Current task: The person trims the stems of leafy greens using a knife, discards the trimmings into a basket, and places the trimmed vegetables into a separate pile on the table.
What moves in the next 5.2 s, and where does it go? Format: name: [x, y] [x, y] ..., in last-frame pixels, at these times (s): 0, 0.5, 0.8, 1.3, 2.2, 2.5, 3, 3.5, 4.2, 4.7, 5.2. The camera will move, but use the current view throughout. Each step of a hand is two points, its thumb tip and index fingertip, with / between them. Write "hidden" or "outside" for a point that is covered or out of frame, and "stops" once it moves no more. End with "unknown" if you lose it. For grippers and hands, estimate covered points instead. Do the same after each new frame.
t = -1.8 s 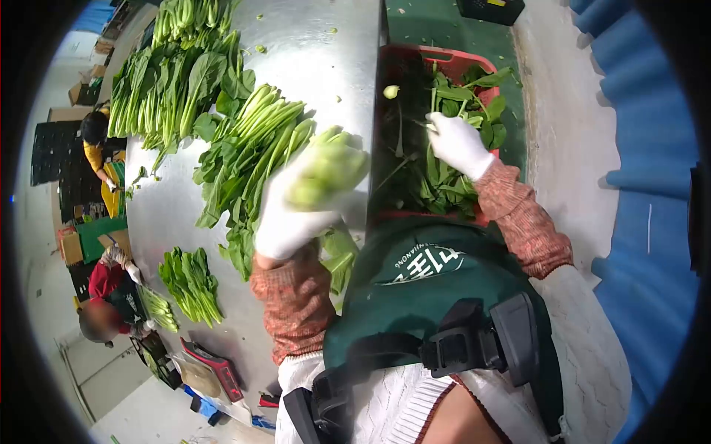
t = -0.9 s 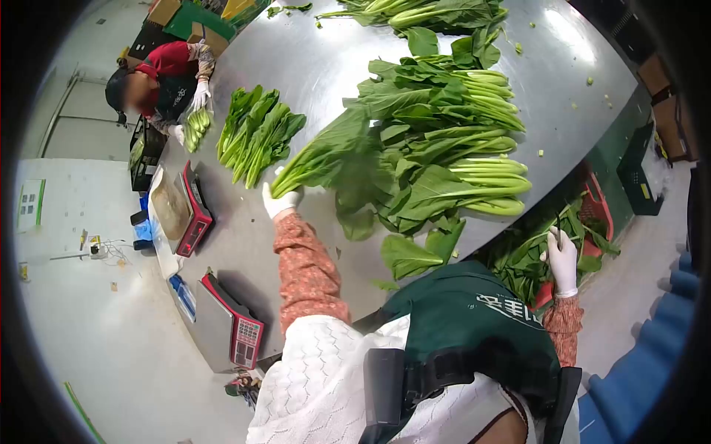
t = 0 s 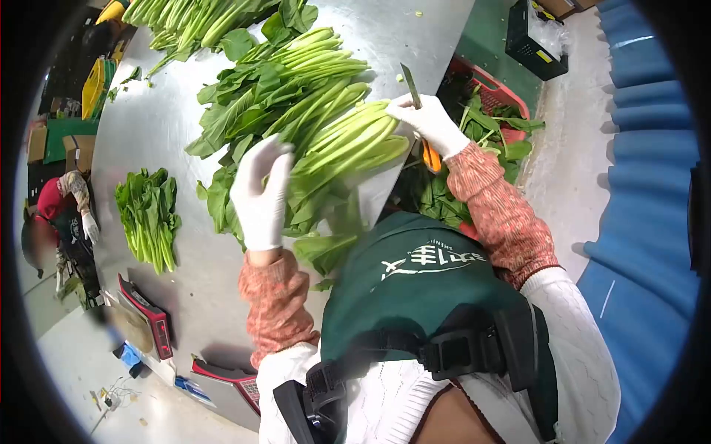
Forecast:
orange-handled knife: [416, 102] [434, 145] [478, 130] [573, 153] [464, 152] [425, 124] [466, 125] [496, 163] [493, 153] [490, 144] [568, 153]
leafy green plant: [344, 164] [391, 156] [433, 172] [480, 190] [235, 183] [220, 214] [381, 175] [433, 176] [378, 151] [412, 162] [418, 161]
leafy green plant: hidden hidden hidden hidden [361, 163] [351, 162] [384, 143] [455, 143] [411, 143] [465, 149] [536, 178]
left hand: [286, 160]/[274, 139] [415, 163]/[403, 132] [473, 179]/[466, 139] [526, 159]/[527, 148] [278, 165]/[263, 165] [250, 186]/[241, 187] [415, 173]/[420, 131] [463, 179]/[471, 141] [355, 82]/[355, 51] [454, 116]/[444, 93] [464, 116]/[449, 98]
right hand: [389, 110]/[392, 114] [449, 153]/[439, 122] [480, 141]/[471, 129] [543, 190]/[529, 145] [430, 152]/[425, 128] [405, 133]/[400, 135] [447, 132]/[438, 123] [500, 168]/[505, 138] [510, 150]/[509, 141] [474, 155]/[468, 132] [538, 154]/[529, 145]

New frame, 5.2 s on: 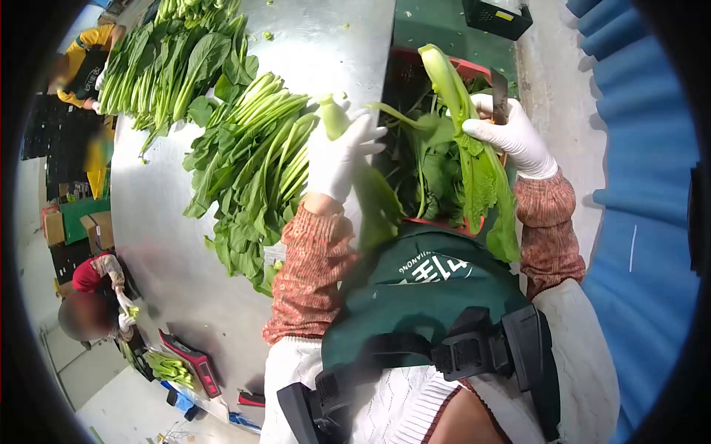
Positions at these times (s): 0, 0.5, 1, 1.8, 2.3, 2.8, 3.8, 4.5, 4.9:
orange-handled knife: [500, 109] [430, 109] [367, 143] [325, 138] hidden hidden [364, 153] [351, 150] [344, 148]
leafy green plant: [361, 172] [261, 224] [168, 284] [179, 271] stops
leafy green plant: [472, 150] [261, 204] [159, 285] [165, 270] stops
handful of loose leaves: hidden hidden [261, 185] [263, 181] [310, 182] [416, 135] hidden hidden hidden
leafy green plant: hidden hidden hidden hidden hidden [279, 181] [250, 177] [272, 220] [309, 209]
long-stalked green leaf: hidden hidden hidden hidden hidden hidden hidden [352, 83] [372, 81]
left hand: [370, 119]/[362, 105] [168, 240]/[177, 208] [168, 317]/[175, 319] [198, 254]/[202, 245] [209, 272]/[212, 265] [212, 256]/[213, 248] [311, 189]/[299, 166] [288, 191]/[277, 183] [300, 187]/[304, 169]
right hand: [460, 124]/[455, 118] [396, 116]/[389, 113] [358, 158]/[351, 154] [283, 169]/[263, 155] [330, 164]/[307, 158] [474, 141]/[465, 125] [335, 147]/[343, 155] [404, 115]/[413, 119] [357, 143]/[329, 126]

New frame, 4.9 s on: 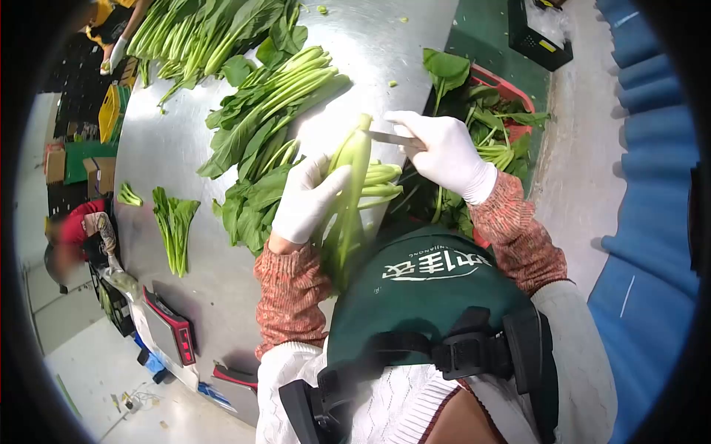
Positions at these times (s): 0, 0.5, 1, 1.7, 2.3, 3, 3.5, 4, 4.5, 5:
orange-handled knife: [400, 141] [411, 136] [415, 113] [396, 167] [396, 136] [411, 134] [406, 191] [402, 169] [428, 121] [396, 166]
leafy green plant: [348, 194] [359, 205] [347, 209] [276, 217] [253, 206] [270, 181] [262, 218] [217, 247] [308, 224] [353, 207]
leafy green plant: hidden hidden [363, 181] [346, 180] [302, 172] [291, 166] [260, 196] [220, 230] [310, 199] [357, 181]
leafy green plant: hidden hidden hidden [344, 195] [344, 195] [344, 195] [346, 196] [332, 191] [311, 158] [372, 163]
left hand: [350, 170]/[354, 151] [356, 179]/[372, 174] [325, 163]/[340, 158] [179, 202]/[191, 189] [273, 201]/[255, 172] [303, 171]/[286, 150] [171, 224]/[179, 208] [148, 266]/[151, 249] [306, 206]/[291, 180] [348, 186]/[347, 157]
right hand: [413, 139]/[390, 115] [392, 157]/[368, 135] [394, 122]/[395, 116] [399, 173]/[393, 158] [363, 157]/[354, 140] [404, 138]/[397, 135] [401, 197]/[404, 187] [391, 190]/[393, 182] [386, 156]/[383, 134] [411, 170]/[395, 138]

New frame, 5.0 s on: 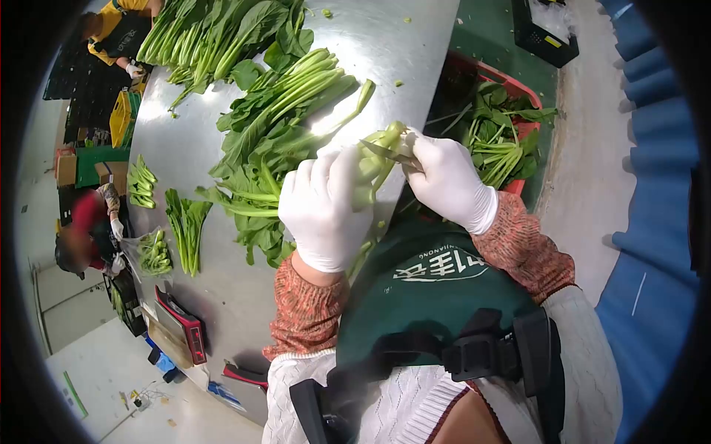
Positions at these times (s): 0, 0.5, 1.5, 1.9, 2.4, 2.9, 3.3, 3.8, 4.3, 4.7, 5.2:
orange-handled knife: [400, 159] [451, 125] [450, 132] [436, 134] [272, 187] [308, 193] [428, 92] [432, 126] [422, 125] [389, 119] [375, 208]
leafy green plant: [358, 198] [248, 193] [285, 200] [271, 207] [257, 210] [261, 227] [214, 249] [201, 229] [189, 222] stops
leafy green plant: [361, 172] [249, 167] [276, 185] [259, 192] [252, 199] [256, 218] [211, 238] [195, 224] [183, 219] [180, 225] [180, 225]
leafy green plant: [375, 155] [271, 151] [267, 169] [251, 178] [247, 189] [254, 207] [209, 229] [190, 219] [177, 217] [175, 223] [175, 223]
pale green stalk: hidden hidden hidden hidden hidden [268, 200] [393, 83] [402, 118] [401, 119] [367, 113] [358, 186]
left hand: [352, 177]/[349, 147] [267, 169]/[252, 147] [212, 224]/[219, 210] [209, 233]/[215, 221] [218, 206]/[219, 195] [248, 216]/[240, 193] [166, 269]/[166, 255] [194, 248]/[213, 243] [190, 237]/[197, 233] [218, 250]/[220, 249] [292, 269]/[277, 270]
right hand: [414, 162]/[398, 131] [448, 134]/[443, 129] [439, 140]/[436, 135] [424, 141]/[423, 139] [278, 193]/[262, 179] [295, 204]/[292, 192] [420, 106]/[419, 107] [423, 127]/[429, 126] [416, 129]/[418, 127] [385, 124]/[379, 116] [362, 243]/[327, 201]

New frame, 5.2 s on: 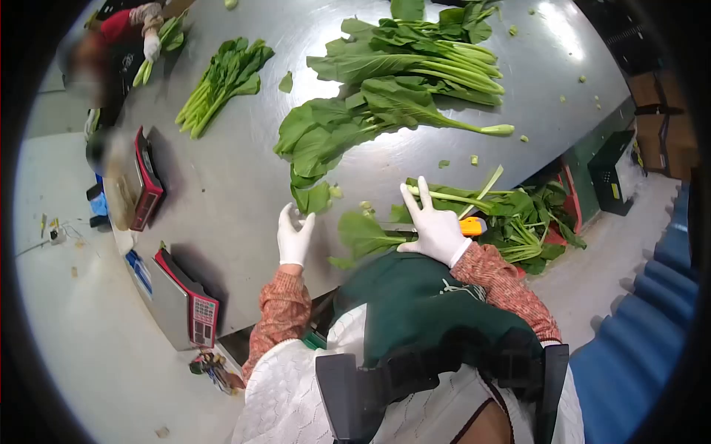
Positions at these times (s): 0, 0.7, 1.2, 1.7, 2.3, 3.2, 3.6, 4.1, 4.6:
orange-handled knife: [444, 226] hidden hidden [534, 187] [544, 212] [539, 235] [511, 206] [489, 164] [498, 181]
leafy green plant: [411, 69] [411, 69] [421, 77] [450, 131] [437, 155] [389, 170] [415, 164] [410, 187] [397, 120]
left hand: [312, 214]/[292, 202] [410, 149]/[405, 123] [480, 93]/[490, 79] [513, 166]/[519, 149] [510, 192]/[522, 189] [446, 199]/[445, 177] [457, 168]/[448, 167] [445, 188]/[436, 175] [417, 124]/[414, 116]
right hand: [406, 243]/[408, 185] [517, 241]/[531, 229] [513, 245]/[524, 232] [536, 192]/[543, 170] [531, 214]/[525, 202] [525, 231]/[527, 234] [517, 202]/[527, 172] [493, 176]/[495, 160] [498, 190]/[499, 174]

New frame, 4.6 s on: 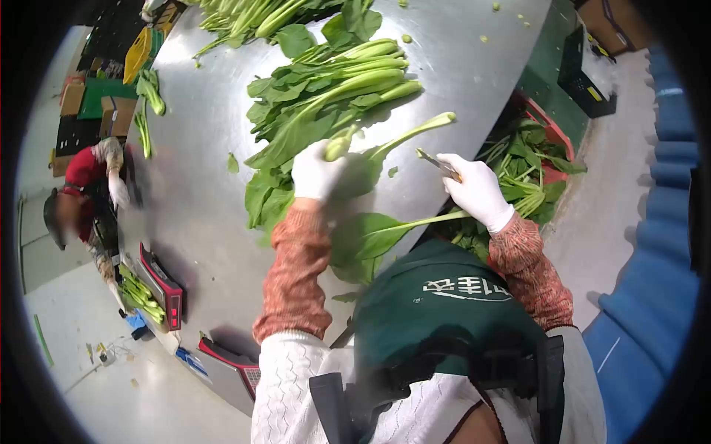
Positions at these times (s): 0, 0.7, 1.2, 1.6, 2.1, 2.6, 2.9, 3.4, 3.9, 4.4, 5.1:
orange-handled knife: [442, 166] [466, 160] [407, 88] [443, 109] [469, 164] [437, 183] [473, 168] [498, 142] [402, 87] [403, 90] [433, 172]
leafy green plant: [337, 150] [325, 209] [291, 213] [283, 199] [390, 218] [401, 219] [352, 217] [322, 239] [281, 217] [254, 224] [336, 218]
leafy green plant: [355, 111] [355, 111] [345, 103] [338, 117] [404, 195] [416, 196] [390, 212] [342, 206] [278, 182] [259, 208] [361, 210]
leafy green plant: hidden hidden hidden hidden [356, 113] [356, 113] [356, 113] [356, 113] [331, 111] [332, 110] [380, 204]
left hand: [341, 154]/[336, 147] [252, 152]/[259, 141] [287, 173]/[284, 167] [309, 187]/[301, 181] [401, 209]/[394, 179] [410, 213]/[402, 192] [396, 230]/[396, 199] [308, 199]/[309, 175] [197, 190]/[210, 174] [214, 191]/[217, 185] [377, 227]/[373, 196]
right hand: [445, 176]/[441, 159] [458, 167]/[450, 163] [411, 97]/[410, 78] [419, 121]/[423, 129] [442, 185]/[431, 170] [453, 185]/[444, 159] [451, 188]/[433, 169] [460, 163]/[452, 161] [403, 104]/[404, 82] [385, 96]/[397, 99] [438, 177]/[422, 153]

